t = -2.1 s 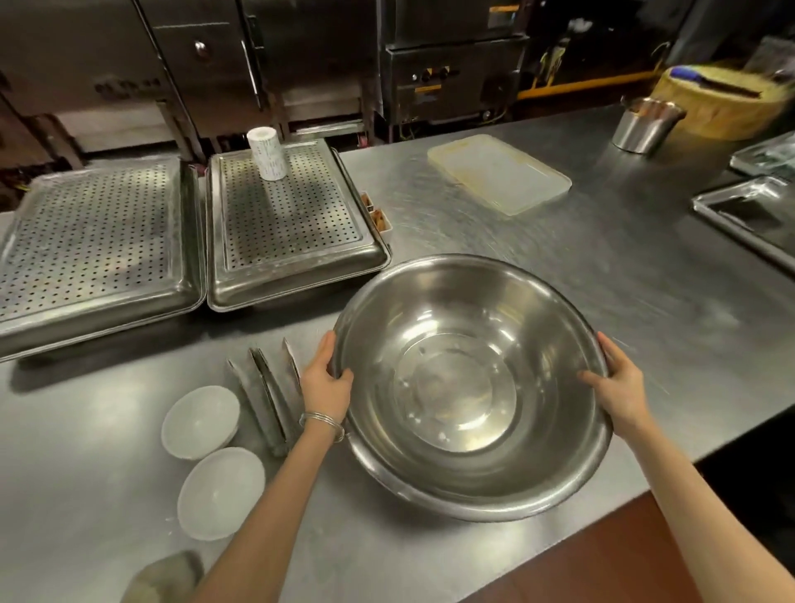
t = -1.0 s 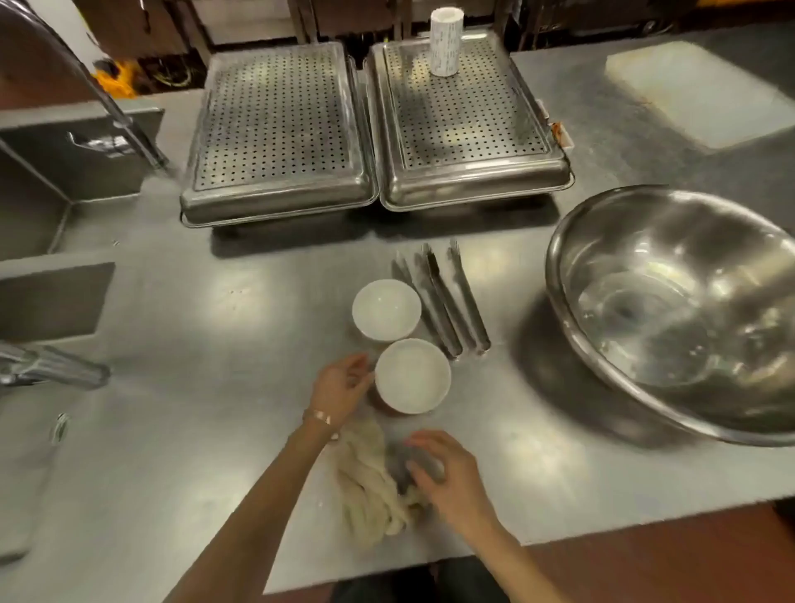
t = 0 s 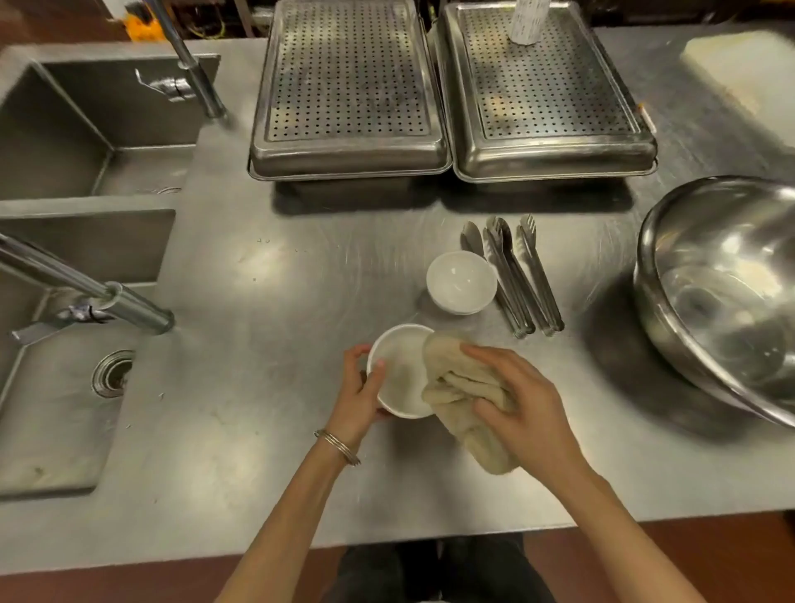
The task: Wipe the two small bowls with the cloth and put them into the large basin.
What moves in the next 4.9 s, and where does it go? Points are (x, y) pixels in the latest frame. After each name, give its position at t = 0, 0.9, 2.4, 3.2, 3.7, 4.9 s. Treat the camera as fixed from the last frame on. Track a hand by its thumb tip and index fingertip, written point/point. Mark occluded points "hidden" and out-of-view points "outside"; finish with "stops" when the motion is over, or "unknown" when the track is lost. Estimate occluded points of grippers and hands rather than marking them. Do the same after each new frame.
small white bowl: (407, 370) (415, 398) (426, 376) (424, 369) (414, 356) (405, 344)
beige cloth: (467, 398) (465, 407) (479, 429) (470, 416) (464, 389) (450, 384)
left hand: (383, 358)/(378, 346) (396, 370)/(409, 356) (419, 385)/(399, 330) (424, 379)/(418, 334) (419, 365)/(414, 363) (375, 338)/(401, 334)
right hand: (478, 400)/(457, 350) (449, 424)/(448, 427) (453, 377)/(459, 340) (454, 369)/(460, 335) (458, 349)/(458, 308) (451, 365)/(440, 338)

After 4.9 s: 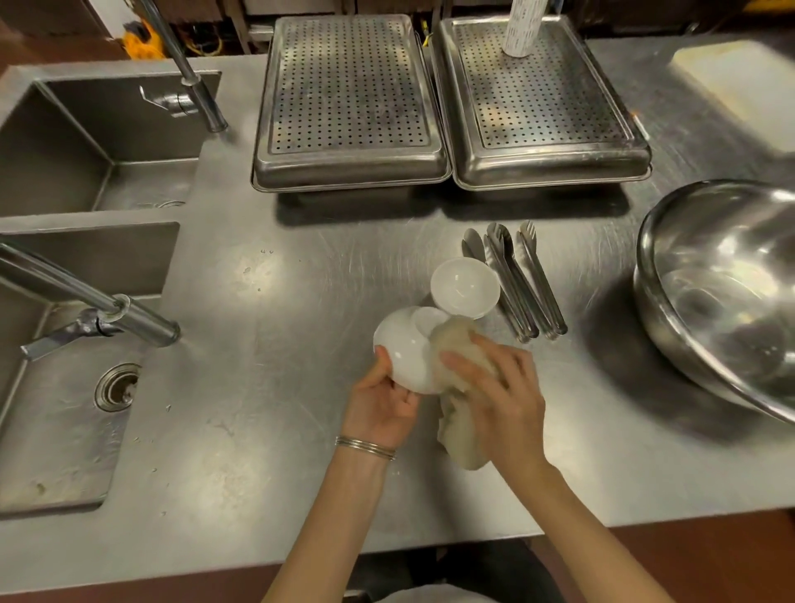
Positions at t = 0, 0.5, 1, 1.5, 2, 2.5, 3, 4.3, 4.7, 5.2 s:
small white bowl: (414, 349) (411, 357) (433, 331) (403, 349) (413, 393) (414, 390) (419, 411) (757, 350) (760, 323) (726, 315)
beige cloth: (461, 388) (458, 369) (482, 433) (502, 412) (484, 424) (471, 426) (487, 422) (500, 409) stops
left hand: (383, 345)/(410, 340) (411, 370)/(404, 361) (432, 373)/(428, 366) (406, 385)/(408, 378) (407, 432)/(406, 426) (382, 370)/(390, 362) (391, 384)/(406, 372) (687, 311)/(691, 303) (723, 343)/(702, 328) (715, 336)/(702, 332)
right hand: (460, 370)/(448, 343) (436, 322)/(424, 296) (477, 342)/(459, 344) (493, 344)/(484, 337) (454, 387)/(449, 365) (397, 403)/(385, 372) (442, 421)/(421, 418) outside outside/(794, 316) (764, 322)/(755, 303)

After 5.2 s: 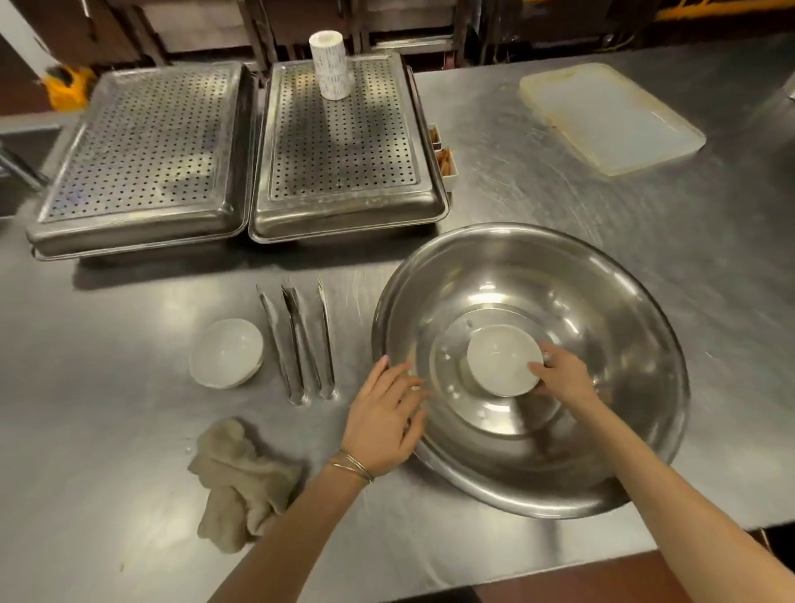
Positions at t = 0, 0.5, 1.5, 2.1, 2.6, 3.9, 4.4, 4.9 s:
small white bowl: (226, 353) (226, 353) (146, 446) (118, 487) (122, 496) (138, 482) (142, 474) (154, 472)
beige cloth: (242, 485) (242, 485) (175, 469) (180, 516) (204, 489) (251, 521) stops
left hand: (422, 403)/(428, 394) (229, 404)/(232, 378) (138, 427)/(132, 410) (95, 449)/(126, 440) (111, 448)/(128, 443) (112, 452)/(145, 438) (137, 473)/(123, 434) (182, 507)/(179, 434)
right hand: (533, 367)/(533, 345) (338, 406)/(324, 391) (133, 455)/(141, 414) (130, 496)/(114, 471) (168, 501)/(150, 470) (234, 484)/(235, 464) (230, 481)/(233, 458) (229, 490)/(233, 468)

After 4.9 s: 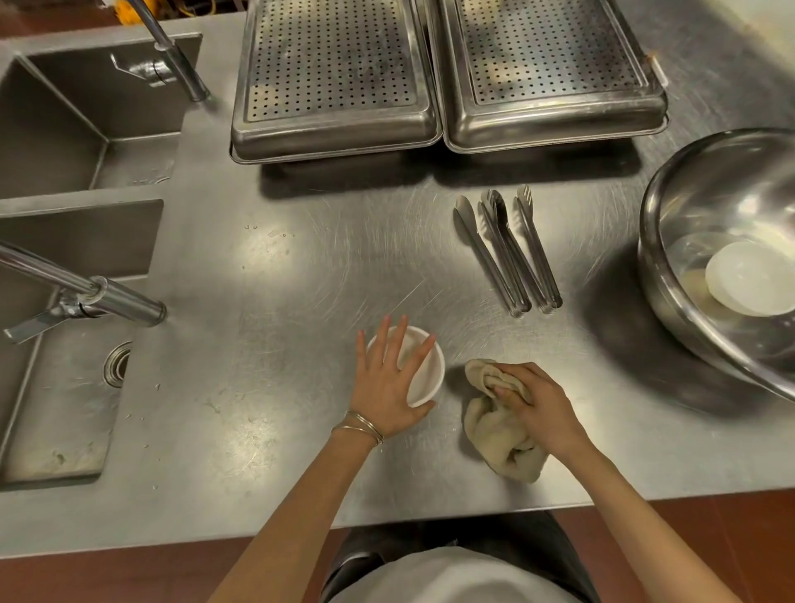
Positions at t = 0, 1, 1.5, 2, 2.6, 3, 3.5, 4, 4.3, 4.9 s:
small white bowl: (409, 367) (414, 378) (412, 341) (407, 323) (409, 314) (447, 315) (677, 307) outside outside (783, 271)
beige cloth: (502, 423) (459, 385) (462, 354) (447, 366) (482, 363) (525, 393) stops
left hand: (438, 400)/(428, 333) (440, 386)/(433, 365) (404, 336)/(413, 323) (400, 310)/(407, 310) (386, 307)/(399, 294) (450, 351)/(442, 333) (635, 346)/(633, 281) (762, 300)/(700, 243) (723, 304)/(690, 260) (716, 303)/(690, 263)
right hand: (494, 386)/(488, 367) (472, 392)/(440, 353) (470, 325)/(453, 291) (455, 355)/(432, 313) (496, 340)/(477, 297) (530, 342)/(526, 321) (700, 317)/(681, 298) outside outside outside

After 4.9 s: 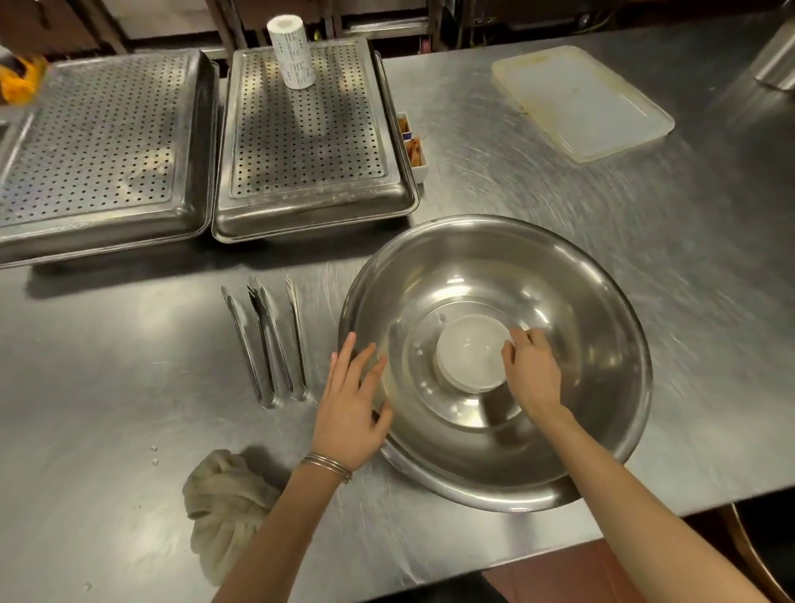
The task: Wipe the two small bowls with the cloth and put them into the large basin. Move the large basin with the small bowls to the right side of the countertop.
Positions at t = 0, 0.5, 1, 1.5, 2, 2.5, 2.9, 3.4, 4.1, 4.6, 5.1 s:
large steel basin: (494, 363) (488, 363) (504, 375) (657, 423) outside outside outside outside outside outside outside
small white bowl: (472, 362) (472, 362) (492, 371) (641, 414) outside outside outside outside outside stops
small white bowl: (475, 351) (477, 351) (499, 362) (663, 409) outside outside outside outside outside stops
left hand: (390, 396)/(384, 353) (376, 344)/(345, 295) (381, 331)/(371, 285) (520, 344)/(515, 293) (690, 358)/(677, 307) (757, 276)/(743, 229) (773, 222)/(757, 181) (762, 201)/(739, 169) (781, 192)/(752, 164) outside outside/(777, 504)
right hand: (512, 343)/(511, 334) (596, 382)/(645, 344) (647, 409)/(686, 368) outside outside outside outside outside outside outside outside

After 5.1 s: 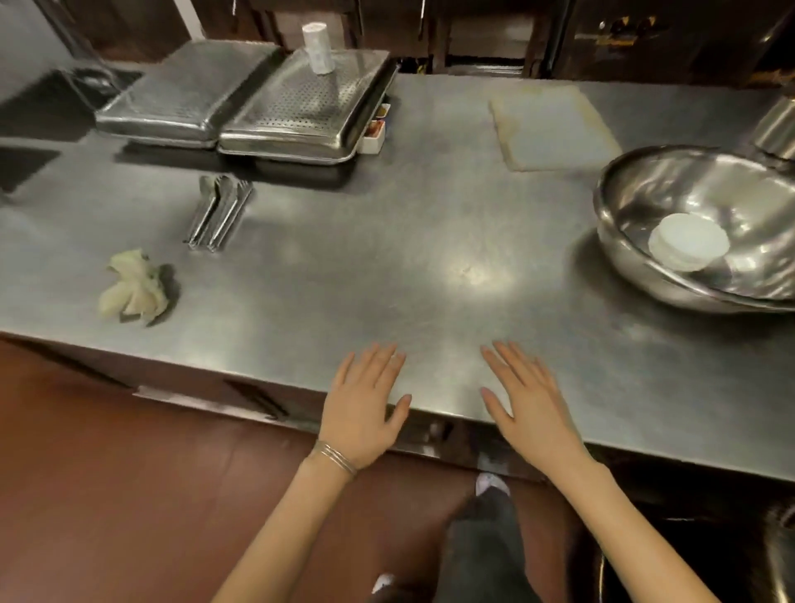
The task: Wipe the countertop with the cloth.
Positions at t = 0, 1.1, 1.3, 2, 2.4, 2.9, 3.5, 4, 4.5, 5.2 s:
beige cloth: (134, 287) (134, 287) (134, 287) (128, 280) (129, 248) (116, 241) (67, 273) (91, 292) (76, 256) (105, 197)
left hand: (407, 394)/(401, 357) (125, 292)/(128, 273) (86, 291)/(95, 277) (89, 318)/(96, 299) (77, 324)/(88, 306) outside outside outside outside (41, 232)/(45, 218)
right hand: (483, 385)/(483, 347) (176, 255)/(187, 245) (121, 260)/(136, 250) (124, 292)/(130, 278) (126, 252)/(138, 245) (111, 243)/(129, 235) (62, 267)/(72, 261) (85, 276)/(105, 271) (68, 257)/(85, 251) (93, 202)/(107, 197)

